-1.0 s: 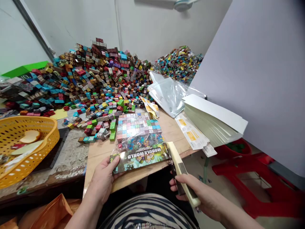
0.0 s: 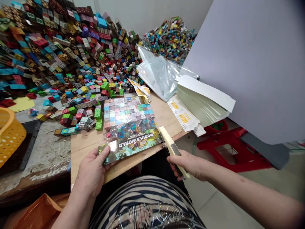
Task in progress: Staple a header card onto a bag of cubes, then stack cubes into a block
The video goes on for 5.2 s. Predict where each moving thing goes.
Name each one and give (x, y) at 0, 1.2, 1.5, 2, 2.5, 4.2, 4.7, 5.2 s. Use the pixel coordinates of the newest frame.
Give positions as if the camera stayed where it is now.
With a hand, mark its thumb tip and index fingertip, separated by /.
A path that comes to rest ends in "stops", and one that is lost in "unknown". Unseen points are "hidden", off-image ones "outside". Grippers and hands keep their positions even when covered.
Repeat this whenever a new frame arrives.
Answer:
cream stapler: (173, 151) (178, 154) (176, 156) (174, 157) (174, 158) (170, 173) (166, 168) (162, 162)
left hand: (110, 147)/(112, 143) (112, 146)/(113, 142) (111, 147)/(112, 143) (111, 146)/(112, 143) (110, 147)/(112, 144) (114, 147)/(116, 144) (115, 146)/(116, 144) (117, 144)/(114, 137)
right hand: (167, 158)/(171, 163) (173, 156)/(173, 152) (170, 159)/(166, 163) (167, 160)/(167, 168) (167, 162)/(167, 166) (172, 182)/(166, 165) unknown

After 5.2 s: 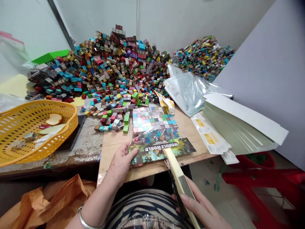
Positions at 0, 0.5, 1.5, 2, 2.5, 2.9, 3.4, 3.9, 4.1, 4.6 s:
cream stapler: (182, 181) (179, 174) (179, 174) (178, 172) (170, 175) (175, 176) (175, 174) (175, 174) (173, 174) (171, 173)
left hand: (140, 149)/(138, 141) (144, 150)/(141, 144) (143, 150)/(141, 148) (140, 150)/(140, 146) (138, 150)/(138, 149) (138, 150)/(139, 149) (136, 148)/(137, 146) (186, 202)/(178, 192) (192, 192)/(187, 183) (188, 200)/(180, 189)

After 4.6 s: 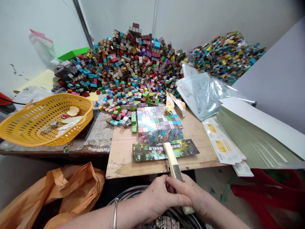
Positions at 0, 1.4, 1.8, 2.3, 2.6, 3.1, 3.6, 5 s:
bag of cubes with printed header card: (160, 132) (161, 136) (164, 137) (164, 137) (162, 137) (162, 137) (162, 137) (166, 139)
cream stapler: (176, 174) (190, 199) (184, 202) (174, 199) (166, 193) (162, 190) (158, 189) (226, 196)
left hand: (192, 204)/(184, 192) (137, 151)/(132, 146) (147, 151)/(144, 152) (149, 152)/(144, 150) (149, 152)/(142, 148) (164, 196)/(159, 197) (166, 188)/(166, 200) (154, 160)/(156, 160)
right hand: (167, 181)/(170, 187) (183, 211)/(183, 216) (180, 218)/(179, 216) (168, 211)/(168, 210) (158, 201)/(159, 202) (153, 201)/(152, 204) (153, 199)/(151, 200) (219, 203)/(213, 194)

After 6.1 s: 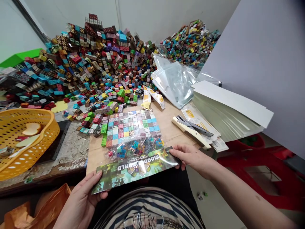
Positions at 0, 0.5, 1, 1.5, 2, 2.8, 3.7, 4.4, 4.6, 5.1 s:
bag of cubes with printed header card: (133, 148) (134, 148) (134, 145) (134, 147) (136, 148) (135, 146) (135, 146) (130, 148) (131, 141) (134, 114)
left hand: (105, 174)/(107, 171) (106, 174)/(108, 171) (106, 172)/(112, 171) (108, 174)/(113, 172) (110, 175)/(113, 172) (110, 174)/(114, 173) (110, 172)/(114, 172) (150, 176)/(157, 155) (155, 154)/(162, 146) (153, 111)/(154, 114)
right hand: (168, 149)/(172, 156) (167, 150)/(173, 157) (167, 148)/(172, 155) (170, 149)/(170, 156) (170, 150)/(170, 153) (172, 149)/(171, 151) (174, 145)/(173, 147) (173, 157)/(171, 163) (176, 143)/(172, 152) (175, 114)/(162, 109)

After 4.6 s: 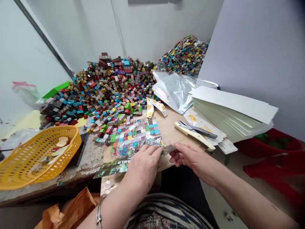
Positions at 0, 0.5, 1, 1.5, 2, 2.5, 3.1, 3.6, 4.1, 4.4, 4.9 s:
bag of cubes with printed header card: (135, 144) (136, 122) (132, 124) (131, 128) (132, 132) (140, 148) stops
left hand: (157, 156)/(164, 148) (149, 118)/(151, 121) (151, 118)/(155, 119) (150, 122)/(151, 123) (156, 139)/(159, 140) (172, 180)/(177, 187) (168, 166)/(168, 159) (169, 168)/(168, 159) (169, 167)/(172, 161) (166, 166)/(171, 161) (166, 165)/(170, 161)
right hand: (173, 143)/(171, 152) (166, 119)/(157, 116) (162, 119)/(157, 122) (161, 123)/(158, 127) (170, 138)/(165, 137) (183, 159)/(178, 160) (176, 163)/(170, 161) (174, 161)/(174, 165) (172, 158)/(173, 162) stops

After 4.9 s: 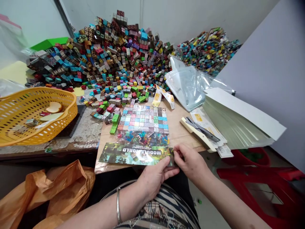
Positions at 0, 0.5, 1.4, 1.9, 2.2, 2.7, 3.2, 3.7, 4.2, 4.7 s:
cream stapler: (199, 132) (199, 132) (199, 132) (196, 129) (197, 130) (196, 142) (194, 157) (192, 181) (190, 181) (184, 178)
left hand: (170, 156)/(173, 153) (170, 156)/(172, 153) (169, 156)/(173, 154) (162, 152)/(168, 154) (161, 154)/(163, 153) (168, 153)/(172, 155) (168, 154)/(174, 158) (168, 155)/(175, 163) (165, 155)/(174, 168) (191, 175)/(186, 173)
right hand: (175, 152)/(173, 154) (174, 148)/(174, 153) (223, 166)/(216, 162) (195, 136)/(204, 129) (198, 136)/(205, 132) unknown

